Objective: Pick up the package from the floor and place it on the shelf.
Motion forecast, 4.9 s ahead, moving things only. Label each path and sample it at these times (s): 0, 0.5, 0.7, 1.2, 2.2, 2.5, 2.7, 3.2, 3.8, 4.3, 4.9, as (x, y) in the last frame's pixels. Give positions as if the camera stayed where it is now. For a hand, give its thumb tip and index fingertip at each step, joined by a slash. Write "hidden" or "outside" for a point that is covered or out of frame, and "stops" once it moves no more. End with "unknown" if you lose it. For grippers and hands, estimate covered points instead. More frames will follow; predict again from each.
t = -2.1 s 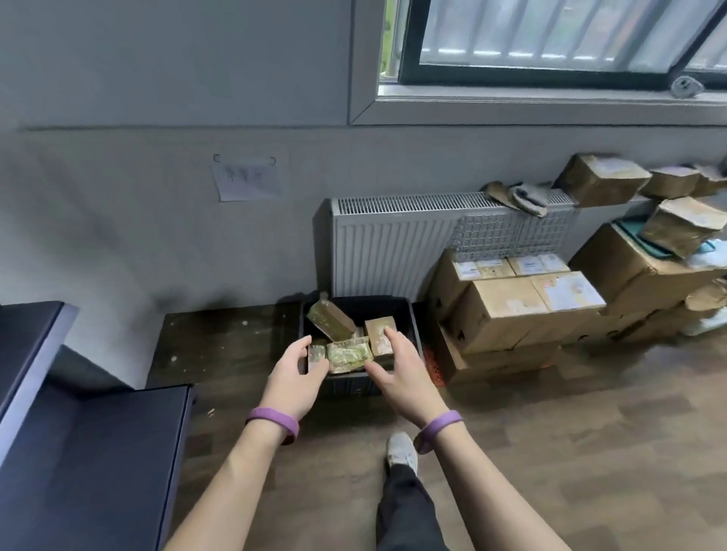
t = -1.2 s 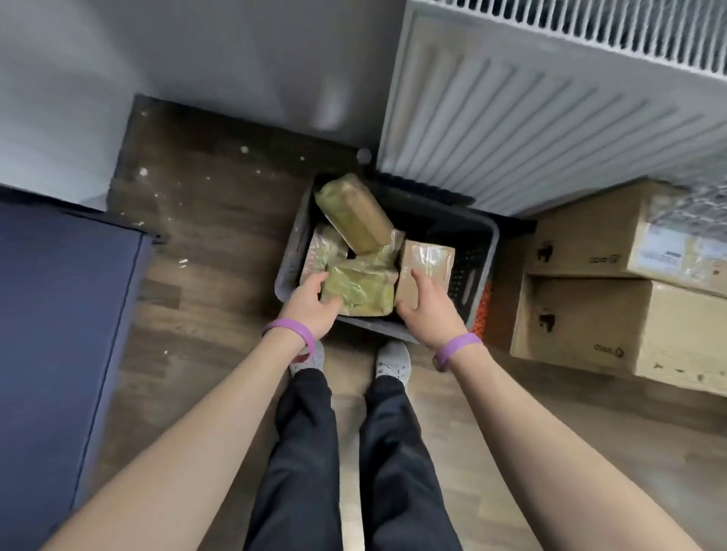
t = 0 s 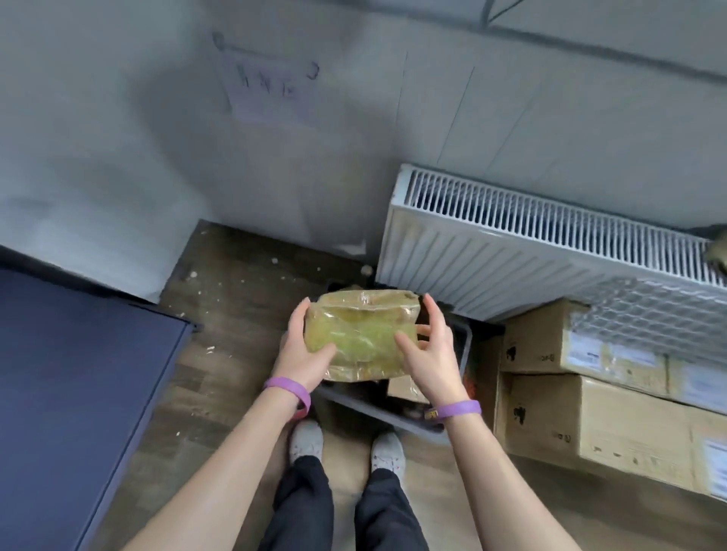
squarish yellow-taped package: (361, 333) (344, 325) (367, 337) (345, 283) (148, 372) outside hidden hidden hidden hidden hidden
left hand: (331, 346)/(310, 296) (336, 351)/(262, 232) (322, 319)/(263, 242) (228, 267)/(241, 310) (110, 448)/(102, 439) outside unknown
right hand: (398, 332)/(421, 292) (407, 256)/(403, 214) (439, 224)/(420, 193) (443, 268)/(469, 185) (241, 380)/(250, 241) outside unknown

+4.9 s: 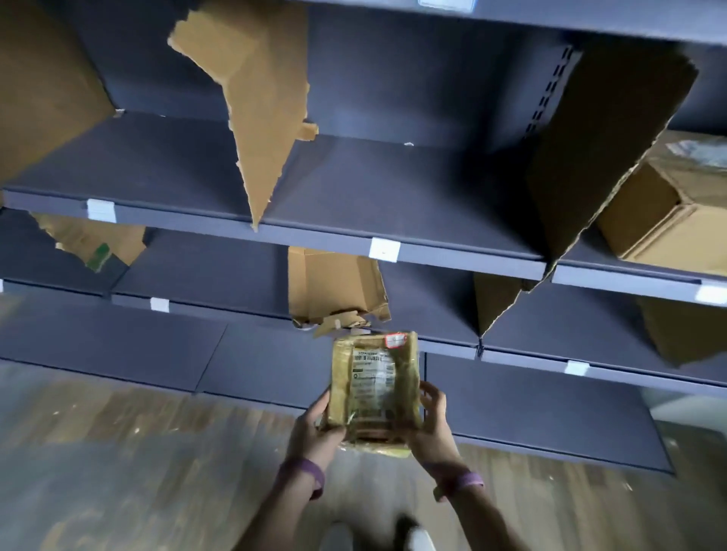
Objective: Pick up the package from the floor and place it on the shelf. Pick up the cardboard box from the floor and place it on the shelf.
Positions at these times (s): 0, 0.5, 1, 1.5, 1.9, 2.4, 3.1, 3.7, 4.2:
squarish yellow-taped package: (375, 390) (440, 415) (544, 426) (572, 414) (573, 350) (560, 341) (566, 335) (564, 324) (564, 324)
left hand: (344, 434)/(336, 388) (415, 440)/(411, 398) (568, 464)/(547, 417) (618, 449)/(598, 408) (606, 368)/(590, 333) (579, 339)/(566, 308) (578, 361)/(585, 322) (678, 408)/(670, 373) outside
right hand: (397, 427)/(413, 388) (469, 451)/(489, 418) (622, 475)/(636, 440) (665, 453)/(669, 417) (655, 367)/(661, 338) (635, 339)/(639, 313) (653, 372)/(633, 332) (719, 444)/outside outside

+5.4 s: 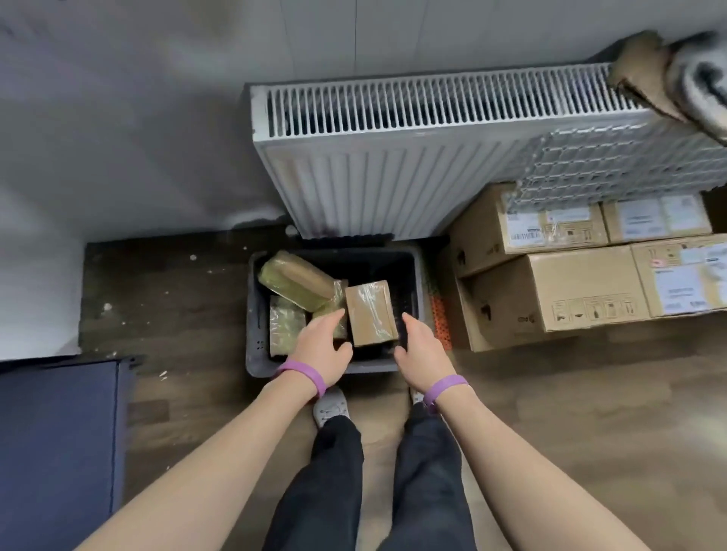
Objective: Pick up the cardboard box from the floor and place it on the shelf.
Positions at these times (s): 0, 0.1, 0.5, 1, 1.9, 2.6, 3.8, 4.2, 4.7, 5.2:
oblong brown cardboard box: (371, 312) (371, 312) (369, 314) (369, 319) (372, 214) (323, 126) (337, 185) (315, 179) (338, 192) (307, 175)
left hand: (347, 340)/(341, 305) (354, 330)/(349, 300) (363, 319)/(353, 298) (371, 317)/(342, 285) (378, 293)/(318, 222) (290, 138)/(233, 130) (287, 317)/(223, 199) (111, 76)/(169, 111) (177, 87)/(181, 95) (229, 152)/(219, 88)
right hand: (399, 347)/(401, 317) (398, 336)/(397, 312) (394, 320)/(395, 296) (378, 319)/(389, 305) (437, 234)/(439, 226) (440, 188)/(432, 127) (403, 145)/(369, 172) (430, 77)/(382, 137) (439, 90)/(377, 149) (489, 69)/(416, 126)

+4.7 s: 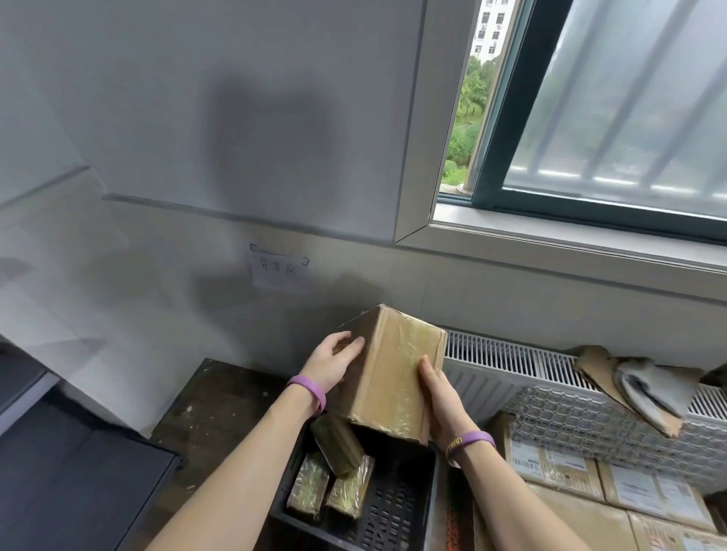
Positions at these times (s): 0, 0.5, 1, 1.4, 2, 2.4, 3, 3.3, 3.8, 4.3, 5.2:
oblong brown cardboard box: (389, 373) (378, 361) (364, 370) (341, 359) (184, 401) outside hidden hidden hidden hidden hidden
left hand: (360, 336)/(355, 332) (365, 352)/(366, 334) (345, 332)/(348, 331) (317, 344)/(320, 333) (176, 437)/(150, 421) outside unknown
right hand: (423, 352)/(408, 362) (449, 349)/(425, 358) (391, 346)/(391, 335) (375, 336)/(380, 344) (213, 414)/(216, 382) outside unknown

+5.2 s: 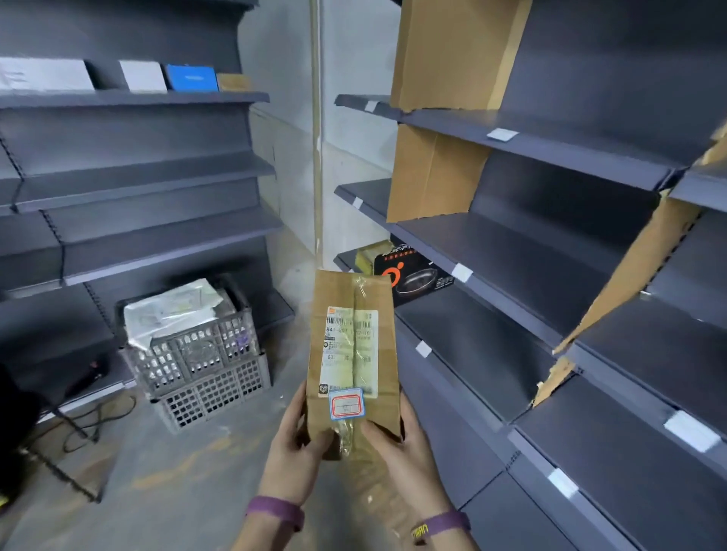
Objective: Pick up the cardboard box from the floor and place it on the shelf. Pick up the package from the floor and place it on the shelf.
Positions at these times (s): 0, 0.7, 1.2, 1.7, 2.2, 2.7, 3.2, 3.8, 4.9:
oblong brown cardboard box: (353, 361) (317, 206) (325, 162) (347, 156) (357, 162) (358, 164) (376, 163) (376, 162) hidden
left hand: (326, 436)/(312, 383) (303, 246)/(292, 218) (308, 180)/(310, 164) (334, 154)/(344, 146) (344, 147)/(353, 155) (334, 186)/(338, 167) (348, 187)/(359, 170) (342, 204)/(352, 191) (400, 483)/(454, 496)
right hand: (363, 424)/(373, 381) (322, 237)/(331, 219) (319, 181)/(332, 158) (339, 157)/(357, 146) (349, 157)/(375, 157) (347, 204)/(350, 180) (360, 203)/(369, 179) (352, 211)/(366, 195) (387, 529)/outside

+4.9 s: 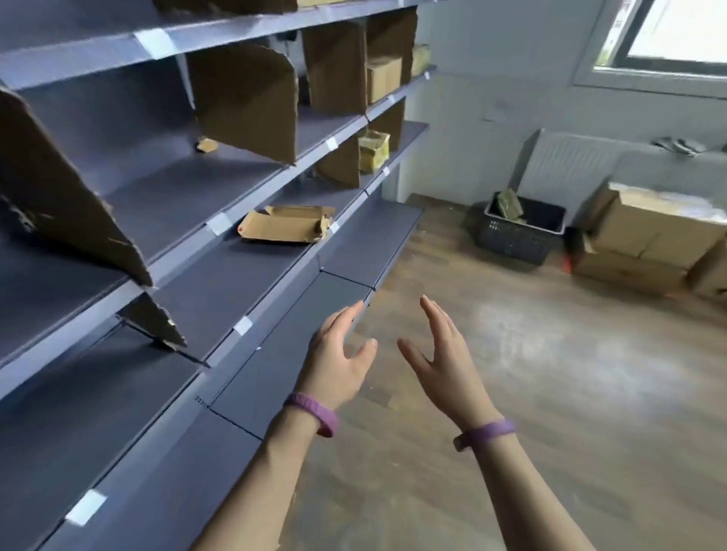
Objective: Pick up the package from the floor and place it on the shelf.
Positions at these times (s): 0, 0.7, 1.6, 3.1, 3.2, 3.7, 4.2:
left hand: (372, 337)/(364, 296) (491, 201)/(490, 183) (541, 133)/(539, 124) (519, 121)/(513, 123) (520, 127)/(514, 129) (506, 179)/(503, 181) (498, 193)/(494, 196)
right hand: (400, 339)/(422, 297) (513, 211)/(536, 193) (558, 133)/(569, 123) (537, 126)/(539, 124) (537, 133)/(539, 132) (512, 184)/(514, 183) (510, 197)/(511, 193)

